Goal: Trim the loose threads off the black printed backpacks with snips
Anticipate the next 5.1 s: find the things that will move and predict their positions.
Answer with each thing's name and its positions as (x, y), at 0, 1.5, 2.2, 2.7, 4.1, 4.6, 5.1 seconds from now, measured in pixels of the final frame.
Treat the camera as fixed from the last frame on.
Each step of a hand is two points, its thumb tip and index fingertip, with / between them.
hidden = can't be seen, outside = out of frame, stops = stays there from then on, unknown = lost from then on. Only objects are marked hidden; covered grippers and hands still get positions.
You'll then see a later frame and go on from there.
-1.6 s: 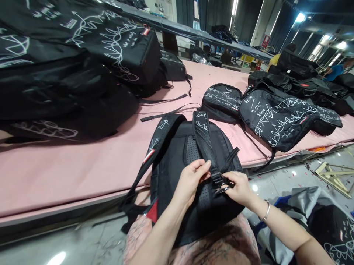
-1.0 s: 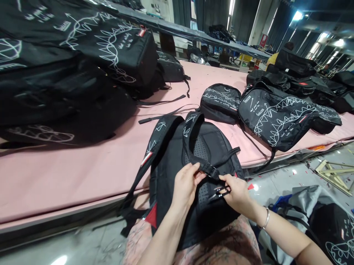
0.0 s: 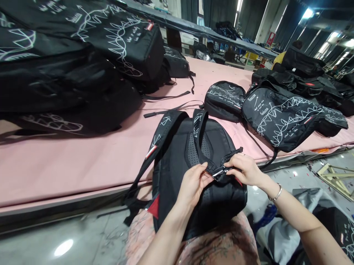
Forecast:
black printed backpack: (197, 174) (197, 173) (197, 174) (197, 174) (193, 153) (196, 171) (198, 171)
thread snips with red ribbon: (222, 172) (243, 162) (223, 170) (223, 168) (222, 179) (234, 180) (238, 181)
right hand: (226, 173)/(226, 169) (245, 163)/(240, 160) (227, 171)/(226, 168) (228, 168)/(228, 167) (212, 185)/(218, 180) (223, 185)/(228, 178) (241, 183)/(238, 180)

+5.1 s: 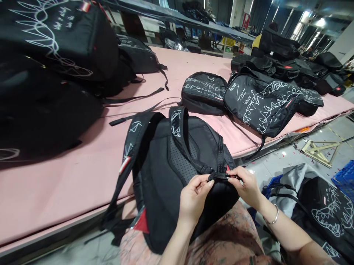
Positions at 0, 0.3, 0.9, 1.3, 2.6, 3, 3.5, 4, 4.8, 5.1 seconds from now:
thread snips with red ribbon: (227, 177) (225, 178) (229, 172) (227, 180) (227, 181) (223, 181) (222, 180) (227, 166) (228, 167) (228, 173)
left hand: (213, 182)/(213, 178) (213, 182)/(213, 179) (211, 178)/(206, 190) (211, 174)/(202, 187) (210, 175)/(201, 187) (210, 173)/(202, 187) (211, 173)/(203, 187) (208, 182)/(207, 182) (212, 188)/(215, 181) (221, 177)/(223, 164)
right hand: (230, 178)/(227, 176) (227, 178)/(224, 177) (229, 174)/(227, 172) (230, 183)/(226, 180) (231, 185)/(228, 180) (228, 185)/(226, 181) (228, 183)/(225, 180) (225, 172)/(224, 167) (223, 170)/(222, 169) (225, 175)/(222, 173)

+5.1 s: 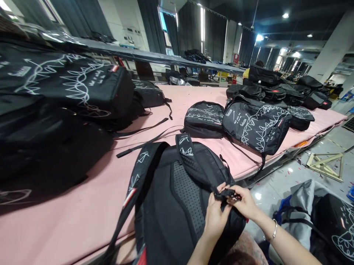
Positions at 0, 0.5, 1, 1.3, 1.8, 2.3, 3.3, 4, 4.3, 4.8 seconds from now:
thread snips with red ribbon: (232, 197) (233, 188) (221, 213) (214, 217) (191, 229) (188, 233) (189, 218) (187, 230) (185, 236) (203, 218)
left hand: (226, 202)/(227, 188) outside/(199, 259) unknown
right hand: (229, 200)/(226, 198) (227, 192)/(231, 195) (220, 219)/(219, 207) (217, 219)/(212, 213) (197, 228)/(194, 225) (194, 232)/(191, 230) (173, 238)/(181, 231) (191, 232)/(188, 228) (190, 237)/(189, 234) (204, 218)/(203, 218)

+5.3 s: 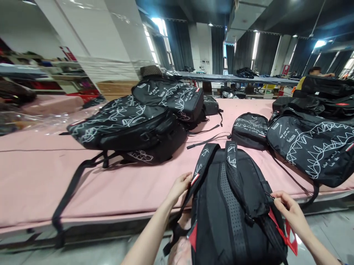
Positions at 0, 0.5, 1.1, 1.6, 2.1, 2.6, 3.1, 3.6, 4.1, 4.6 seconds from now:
black printed backpack: (235, 206) (234, 213) (230, 209) (230, 210) (231, 209) (231, 210) (231, 210) (231, 210) (232, 214) (232, 215)
thread snips with red ribbon: (275, 197) (244, 191) (239, 197) (245, 221) (242, 225) (241, 223) (242, 222) (238, 221) (235, 202) (223, 205)
left hand: (195, 174)/(194, 175) (216, 206)/(212, 202) (217, 223)/(217, 217) (214, 220)/(213, 217) (215, 220)/(214, 218) (216, 222)/(216, 218) (215, 220)/(216, 216) (216, 224)/(217, 220) (223, 237)/(212, 212) (215, 245)/(209, 215)
right hand: (274, 199)/(271, 197) (242, 195)/(240, 192) (235, 203)/(236, 203) (245, 227)/(247, 225) (242, 231)/(241, 229) (241, 229)/(240, 228) (241, 228)/(241, 223) (237, 227)/(237, 222) (235, 209)/(235, 204) (224, 213)/(224, 207)

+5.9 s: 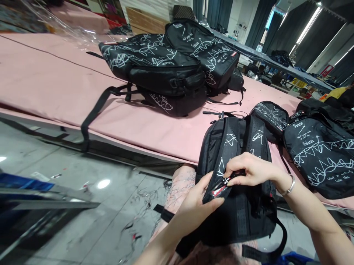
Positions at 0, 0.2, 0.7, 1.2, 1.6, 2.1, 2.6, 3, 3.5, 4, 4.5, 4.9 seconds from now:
black printed backpack: (237, 184) (237, 184) (237, 188) (236, 183) (237, 182) (237, 183) (237, 184) (237, 184) (237, 180) (238, 178) stops
thread snips with red ribbon: (227, 180) (234, 175) (228, 182) (237, 162) (235, 169) (234, 171) (235, 171) (230, 179) (243, 175) (245, 182) stops
left hand: (225, 197)/(224, 171) (224, 198)/(224, 172) (226, 198)/(226, 171) (220, 198)/(222, 175) (222, 199)/(224, 176) (224, 196)/(225, 175) (225, 198)/(225, 176) (230, 198)/(228, 172) (237, 189)/(233, 169) (239, 185)/(234, 164) stops
right hand: (229, 187)/(229, 182) (236, 182)/(234, 175) (230, 188)/(230, 183) (240, 165)/(237, 159) (239, 171)/(236, 166) (241, 172)/(237, 168) (240, 174)/(236, 170) (236, 179)/(230, 174) (250, 178)/(246, 172) (253, 187)/(250, 178) (252, 187)/(248, 181) (253, 187)/(249, 182)

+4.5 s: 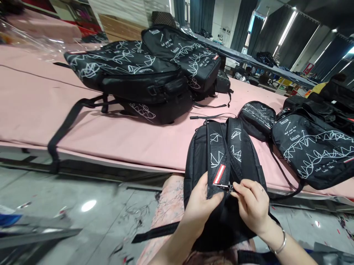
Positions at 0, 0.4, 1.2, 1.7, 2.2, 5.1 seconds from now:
black printed backpack: (225, 183) (225, 183) (224, 189) (222, 185) (220, 184) (226, 123)
thread snips with red ribbon: (228, 187) (229, 187) (235, 176) (214, 149) (215, 148) hidden
left hand: (227, 191)/(222, 171) (227, 191)/(220, 170) (212, 176)/(210, 171) (197, 179)/(198, 186) (187, 137)/(189, 135) (188, 114)/(193, 111)
right hand: (237, 190)/(233, 186) (238, 191)/(234, 186) (234, 179)/(233, 174) (213, 149)/(213, 148) (216, 143)/(214, 146) (230, 191)/(233, 171)

